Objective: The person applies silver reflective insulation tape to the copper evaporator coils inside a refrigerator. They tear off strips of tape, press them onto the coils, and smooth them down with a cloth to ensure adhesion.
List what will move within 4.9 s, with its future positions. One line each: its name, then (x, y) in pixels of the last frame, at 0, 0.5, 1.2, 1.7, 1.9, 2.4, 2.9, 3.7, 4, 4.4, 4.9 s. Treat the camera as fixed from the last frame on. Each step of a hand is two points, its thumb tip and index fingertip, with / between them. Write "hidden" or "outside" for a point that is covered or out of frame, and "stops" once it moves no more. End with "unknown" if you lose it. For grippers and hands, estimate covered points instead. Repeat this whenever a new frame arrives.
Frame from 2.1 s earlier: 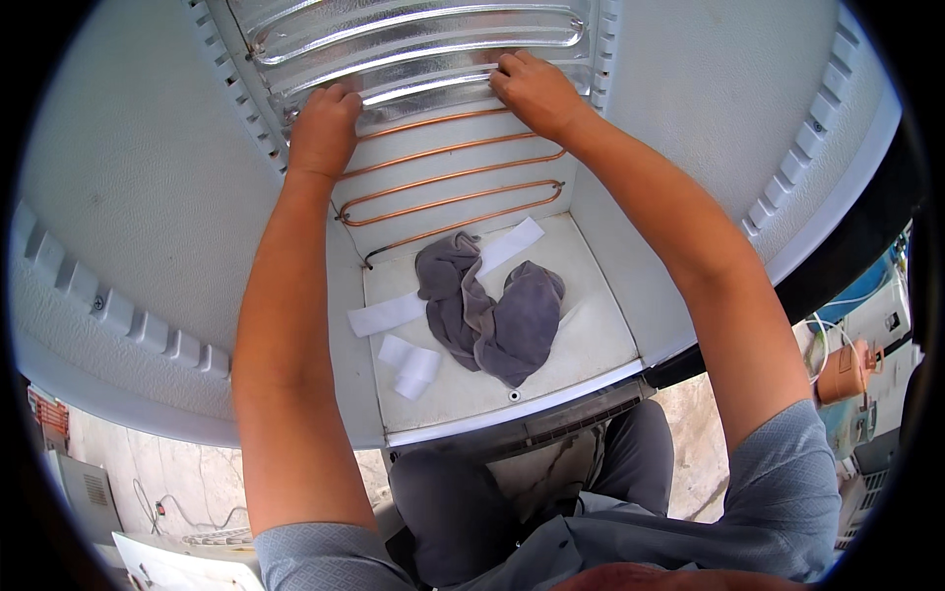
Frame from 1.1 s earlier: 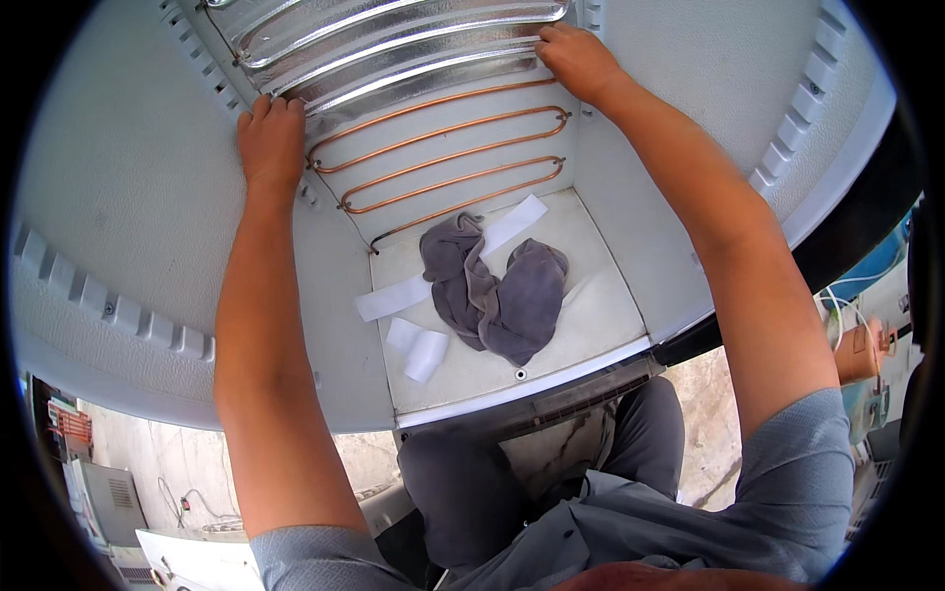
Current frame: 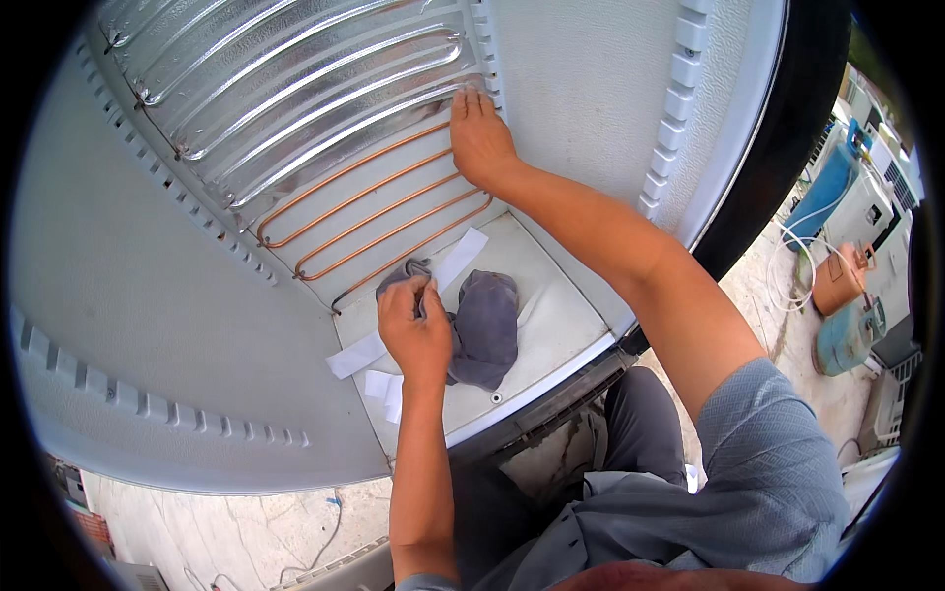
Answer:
gray cloth: (472, 325) (472, 325) (472, 325) (454, 323) (446, 310) (456, 245) (452, 247) (385, 273) (411, 263) (376, 280) (382, 279)
left hand: (431, 287)/(429, 284) (478, 330)/(475, 327) (464, 324)/(461, 328) (458, 342)/(425, 327) (485, 340)/(437, 302) (438, 309)/(422, 302) (478, 342)/(473, 336) (497, 355)/(489, 350) (507, 373)/(499, 365) (497, 373)/(491, 366) (516, 385)/(510, 376)
right hand: (466, 132)/(464, 92) (436, 117)/(476, 80) (349, 205)/(338, 174) (488, 282)/(500, 278) (464, 269)/(460, 254) (462, 92)/(471, 86) (411, 120)/(409, 114) (297, 197)/(279, 191) (351, 159)/(335, 151) (268, 223)/(246, 218) (269, 230)/(240, 226)

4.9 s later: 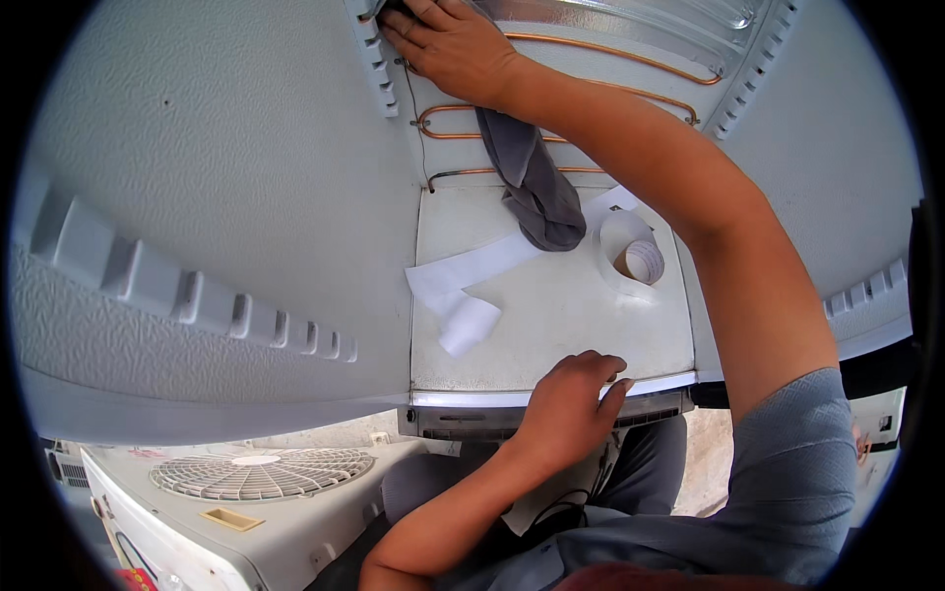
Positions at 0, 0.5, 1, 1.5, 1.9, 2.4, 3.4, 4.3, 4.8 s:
gray cloth: (532, 180) (525, 176) (602, 169) (594, 209) (584, 213) (564, 138) (543, 178) (606, 180) (586, 198)
left hand: (622, 385)/(616, 370) (619, 357)/(611, 344) (618, 379)/(612, 365) (630, 379)/(626, 362) (603, 396)/(595, 378) (613, 403)/(610, 384) (611, 407)/(605, 381) (611, 427)/(606, 396) (614, 433)/(609, 402)
right hand: (421, 51)/(388, 26) (436, 69)/(403, 38) (670, 96)/(689, 60) (669, 99)/(699, 71) (668, 102)/(701, 75) (474, 77)/(471, 15) (545, 76)/(516, 24) (684, 71)/(726, 48) (671, 105)/(704, 86)

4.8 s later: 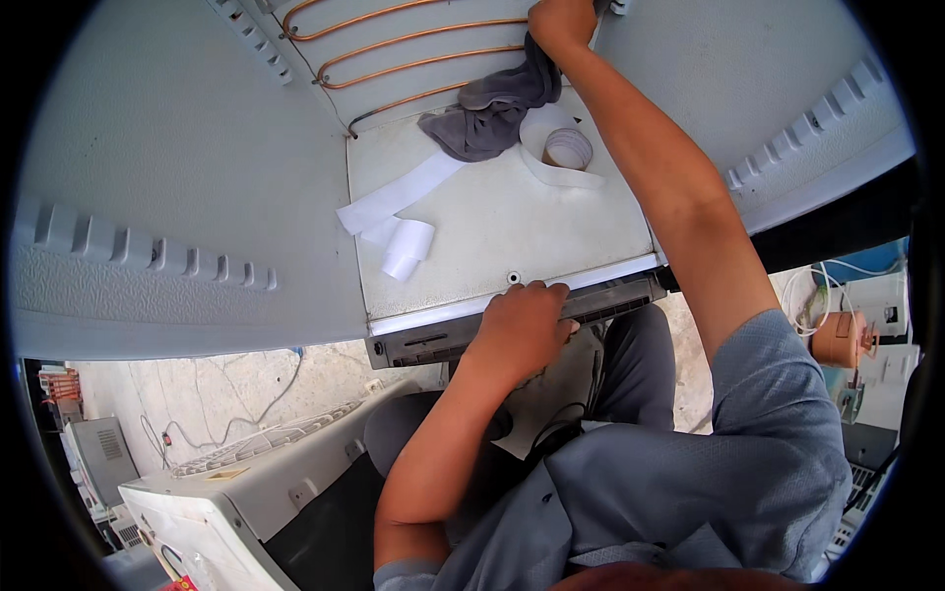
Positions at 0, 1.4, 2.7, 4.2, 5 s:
gray cloth: (495, 106) (493, 171) stops
silver foil tape strip: (424, 177) (420, 180) (561, 90) (496, 266) (527, 332)
left hand: (569, 328)/(558, 297) (408, 238)/(366, 211) (445, 207)/(421, 173) (512, 207)/(511, 200) (527, 215)/(536, 196)
right hand: outside (552, 156)/(543, 131) outside (524, 213)/(526, 201) (551, 205)/(542, 214)

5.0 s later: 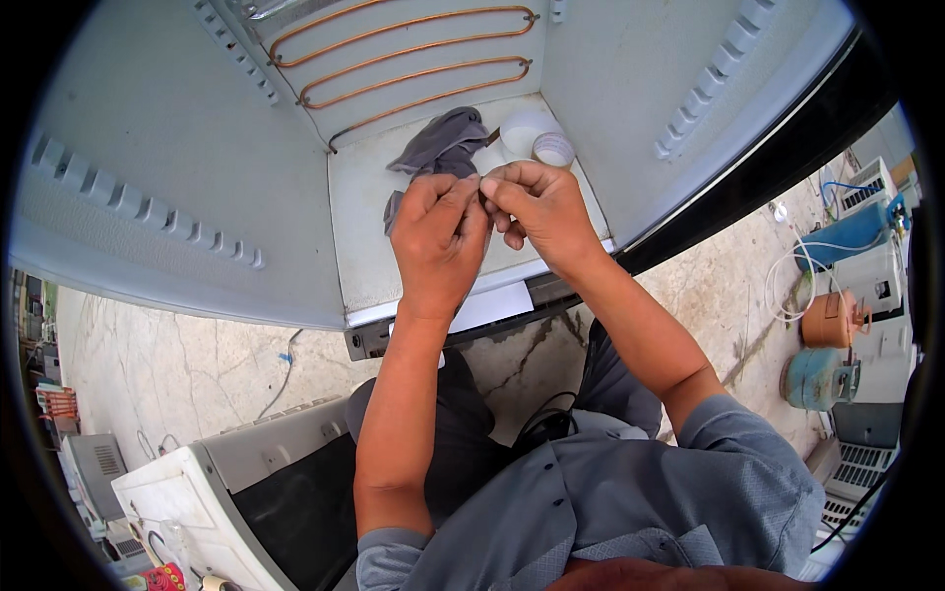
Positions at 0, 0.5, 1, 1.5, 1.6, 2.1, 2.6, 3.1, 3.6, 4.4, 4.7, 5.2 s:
silver foil tape strip: (480, 303) (487, 301) (494, 283) (515, 295) (518, 298) (527, 310) (540, 320) (546, 321) (536, 324) (535, 322) (543, 324) (542, 325)
left hand: (471, 196)/(476, 177) (476, 196)/(481, 176) (493, 198)/(492, 187) (493, 208)/(497, 207) (496, 207)/(499, 207) (506, 217)/(513, 218) (515, 224)/(522, 233) (513, 225)/(520, 237) unknown
right hand: (490, 184)/(485, 194) (495, 184)/(489, 193) (499, 195)/(497, 197) (509, 220)/(513, 214) (511, 222)/(514, 216) (524, 229)/(528, 225) (533, 238)/(537, 233) (531, 240)/(533, 239) (533, 241)/(533, 240) (538, 223)/(536, 238) stops

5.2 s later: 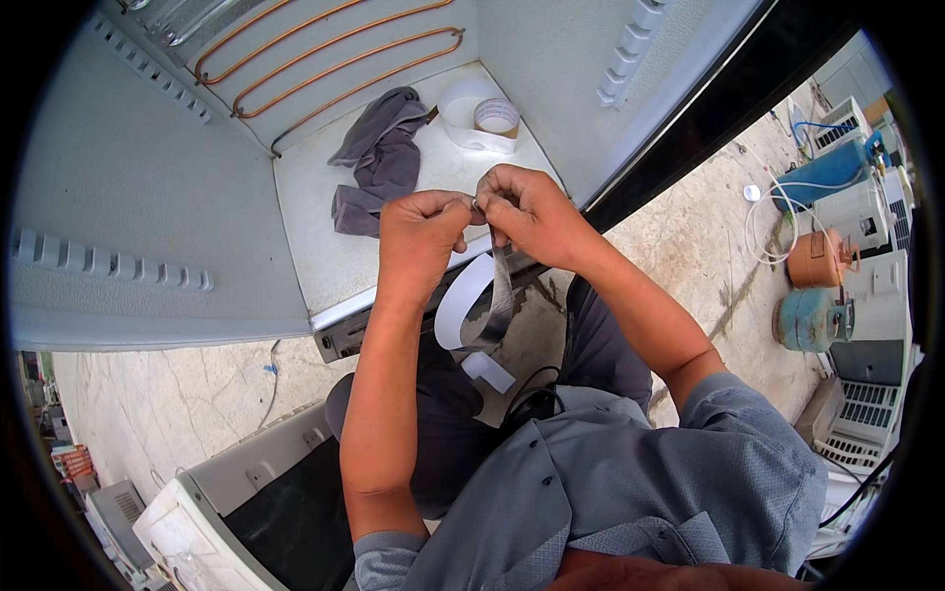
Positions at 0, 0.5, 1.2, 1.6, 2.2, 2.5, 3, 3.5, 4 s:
silver foil tape strip: (499, 303) (484, 304) (482, 301) (472, 291) (516, 262) (490, 249) (653, 199) (773, 241) (853, 268)
long white backing paper: hidden hidden hidden hidden (475, 187) (432, 184) (436, 189) (436, 202) (447, 165)
left hand: (464, 205)/(476, 208) (465, 205)/(478, 211) (464, 204)/(478, 211) (469, 189)/(476, 196) (452, 182)/(460, 189) (385, 184)/(389, 190) (324, 203)/(336, 199) (310, 211)/(316, 210) (353, 198)/(285, 191)
right hand: (481, 200)/(481, 211) (481, 202)/(481, 211) (483, 204)/(483, 210) (494, 192)/(490, 202) (524, 192)/(521, 203) (600, 200)/(591, 209) (849, 282)/(845, 229) (911, 312)/(913, 286) (879, 318)/(871, 279)

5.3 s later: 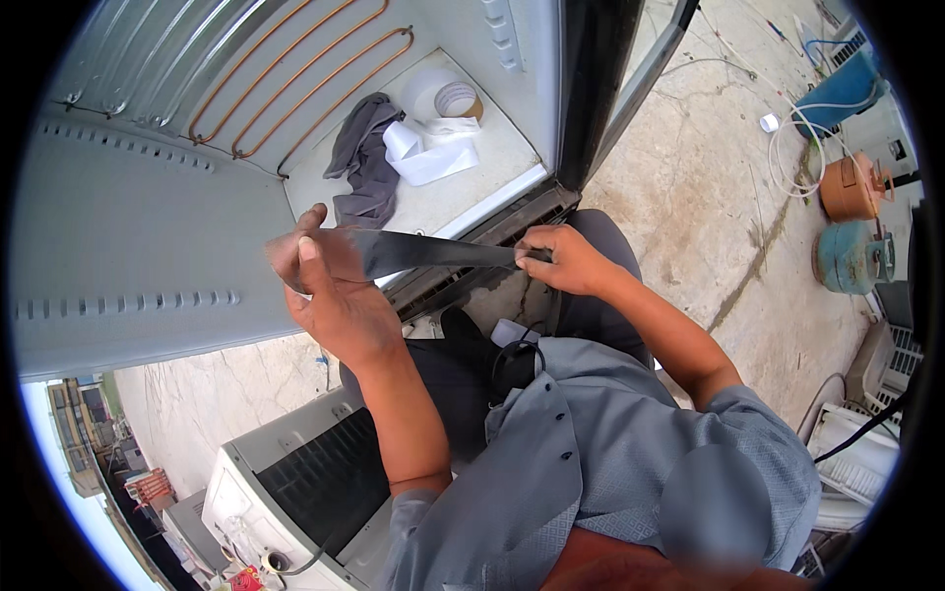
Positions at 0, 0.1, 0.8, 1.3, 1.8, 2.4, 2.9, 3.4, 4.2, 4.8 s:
silver foil tape strip: (413, 251) (392, 245) (301, 107) (282, 48) (272, 65) (268, 56) (265, 54) stops
left hand: (306, 247)/(306, 232) (275, 236)/(278, 220) (220, 162)/(221, 159) (212, 117)/(215, 113) (212, 131)/(210, 131) (202, 129)/(203, 125) (194, 128)/(202, 124) stops
right hand: (520, 265)/(522, 256) (532, 256)/(536, 253) (405, 56)/(420, 53) outside outside outside outside stops

